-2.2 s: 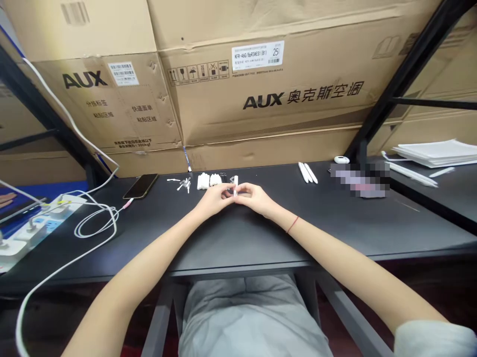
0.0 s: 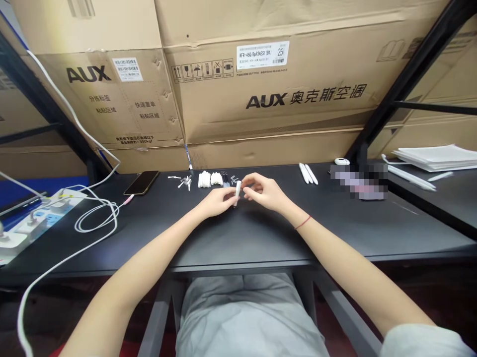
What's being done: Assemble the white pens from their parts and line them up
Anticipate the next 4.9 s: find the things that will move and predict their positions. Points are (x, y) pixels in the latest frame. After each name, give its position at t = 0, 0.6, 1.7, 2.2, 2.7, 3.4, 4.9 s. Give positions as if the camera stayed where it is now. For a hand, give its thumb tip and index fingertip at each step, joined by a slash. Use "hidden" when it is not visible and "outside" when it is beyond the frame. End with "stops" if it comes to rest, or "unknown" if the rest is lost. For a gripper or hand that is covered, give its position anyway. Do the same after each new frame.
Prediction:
white pen rear barrel: (238, 191) (230, 186) (214, 178) (214, 180) (217, 184) (226, 191) (214, 185)
black ink refill: hidden hidden (233, 195) (235, 208) (236, 203) (227, 171) (220, 169)
left hand: (238, 199)/(242, 198) (234, 187)/(234, 185) (215, 180)/(213, 165) (216, 180)/(215, 167) (222, 184)/(222, 184) (231, 194)/(232, 188) (219, 175)/(221, 181)
right hand: (244, 191)/(244, 188) (245, 193)/(244, 195) (232, 203)/(228, 197) (247, 216)/(247, 222) (247, 207)/(243, 210) (227, 168)/(228, 172) (249, 201)/(243, 207)

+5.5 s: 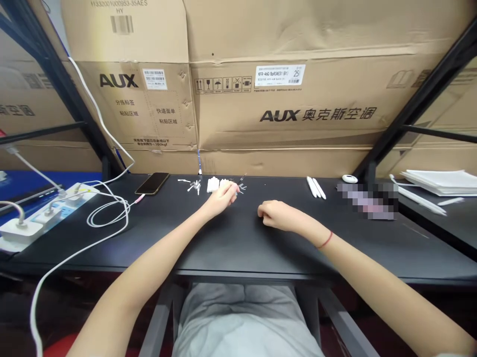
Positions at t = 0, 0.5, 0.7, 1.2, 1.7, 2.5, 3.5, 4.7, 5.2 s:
white pen rear barrel: hidden hidden hidden hidden (210, 181) hidden (236, 197) stops
black ink refill: (238, 185) (247, 193) (248, 194) (240, 189) (216, 167) (232, 188) (240, 195) hidden hidden
white pen front barrel: hidden hidden hidden hidden hidden (255, 182) (254, 194) (250, 193) (249, 195)
left hand: (238, 184)/(237, 195) (244, 195)/(241, 206) (245, 197)/(240, 207) (238, 187)/(237, 197) (213, 171)/(215, 179) (231, 188)/(228, 197) (242, 200)/(240, 197) (237, 196)/(238, 195) (237, 197)/(238, 195)
right hand: (268, 216)/(262, 220) (265, 184)/(264, 188) (263, 186)/(263, 190) (248, 184)/(249, 177) (228, 192)/(228, 177) (257, 182)/(250, 181) (251, 195)/(252, 196) (250, 197)/(254, 197) (253, 195)/(254, 202)

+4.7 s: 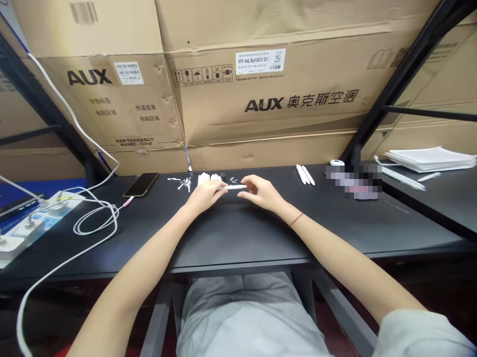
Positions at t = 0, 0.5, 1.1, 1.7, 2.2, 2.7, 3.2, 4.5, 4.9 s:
white pen rear barrel: (223, 188) (225, 189) (217, 180) (217, 175) (302, 181) stops
white pen front barrel: (237, 186) (237, 189) (236, 182) (235, 184) (295, 170) stops
left hand: (227, 191)/(227, 189) (227, 192)/(228, 190) (221, 179)/(220, 173) (201, 168)/(212, 170) (227, 189)/(227, 193) (226, 191)/(226, 195) (180, 179)/(184, 181) (174, 180)/(181, 175) (178, 186)/(185, 182)
right hand: (239, 191)/(243, 190) (242, 188)/(244, 196) (245, 182)/(246, 189) (242, 188)/(245, 193) (298, 180)/(302, 183) (298, 179)/(304, 182) (271, 184)/(278, 192) (241, 193)/(238, 197) (240, 195)/(238, 199)

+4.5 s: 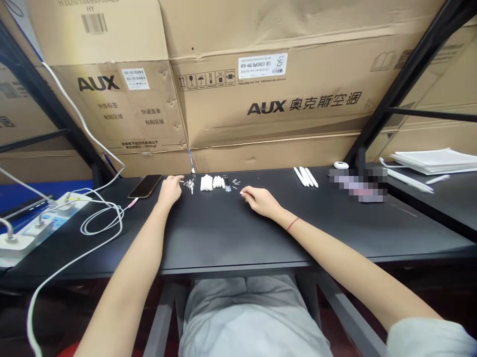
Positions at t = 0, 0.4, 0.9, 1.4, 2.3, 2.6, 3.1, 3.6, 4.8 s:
small white clicker piece: hidden hidden (181, 184) (229, 188) (242, 189) (243, 189) (240, 190) stops
left hand: (178, 182)/(185, 177) (182, 188)/(188, 183) (176, 191)/(182, 187) (233, 189)/(228, 189) (244, 196)/(242, 194) (245, 199)/(243, 196) (244, 195)/(240, 195) (242, 193)/(240, 194) (241, 193)/(239, 192)
right hand: (243, 194)/(241, 198) (243, 197)/(241, 200) (243, 196)/(241, 199) (242, 190)/(241, 192) (246, 187)/(241, 185) (245, 188)/(241, 186) (243, 193)/(239, 188) (244, 196)/(238, 194) (242, 196)/(237, 194)

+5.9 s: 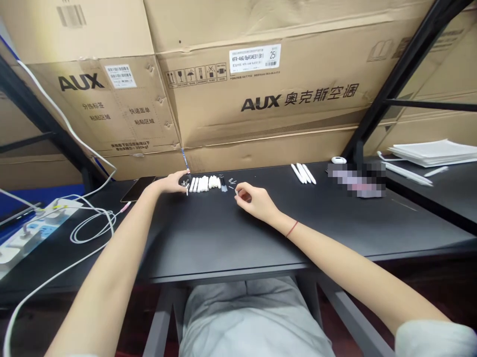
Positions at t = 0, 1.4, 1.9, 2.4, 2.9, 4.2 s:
small white clicker piece: (236, 194) (236, 188) (243, 182) (244, 180) (241, 184) hidden
white pen rear barrel: hidden (229, 198) (225, 189) (235, 192) (238, 196) (203, 176)
left hand: (184, 191)/(189, 171) (242, 204)/(246, 195) (229, 184)/(234, 186) (238, 190)/(241, 187) (243, 196)/(245, 195) (205, 171)/(204, 167)
right hand: (237, 198)/(236, 197) (233, 193)/(238, 188) (240, 186)/(247, 182) (244, 181)/(250, 178) (242, 184)/(246, 181) (236, 195)/(231, 189)

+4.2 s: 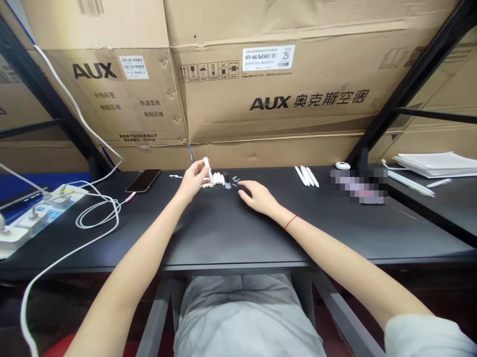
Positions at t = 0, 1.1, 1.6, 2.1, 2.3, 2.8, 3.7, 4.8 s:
white pen rear barrel: (209, 171) (211, 176) (212, 178) (227, 189) (233, 193) (219, 184) (214, 183) (216, 186)
black ink refill: hidden hidden (232, 208) (250, 159) (242, 164) (220, 162) (218, 165) (226, 175)
left hand: (211, 166)/(210, 162) (212, 173)/(213, 169) (217, 174)/(216, 170) (233, 186)/(232, 183) (238, 190)/(237, 187) (224, 176)/(224, 176) (218, 171)/(221, 167) (223, 178)/(227, 182)
right hand: (240, 192)/(235, 186) (227, 213)/(226, 200) (243, 215)/(237, 212) (246, 168)/(244, 166) (238, 167)/(239, 166) (236, 176)/(232, 175) (240, 191)/(234, 194) (227, 169)/(230, 171)

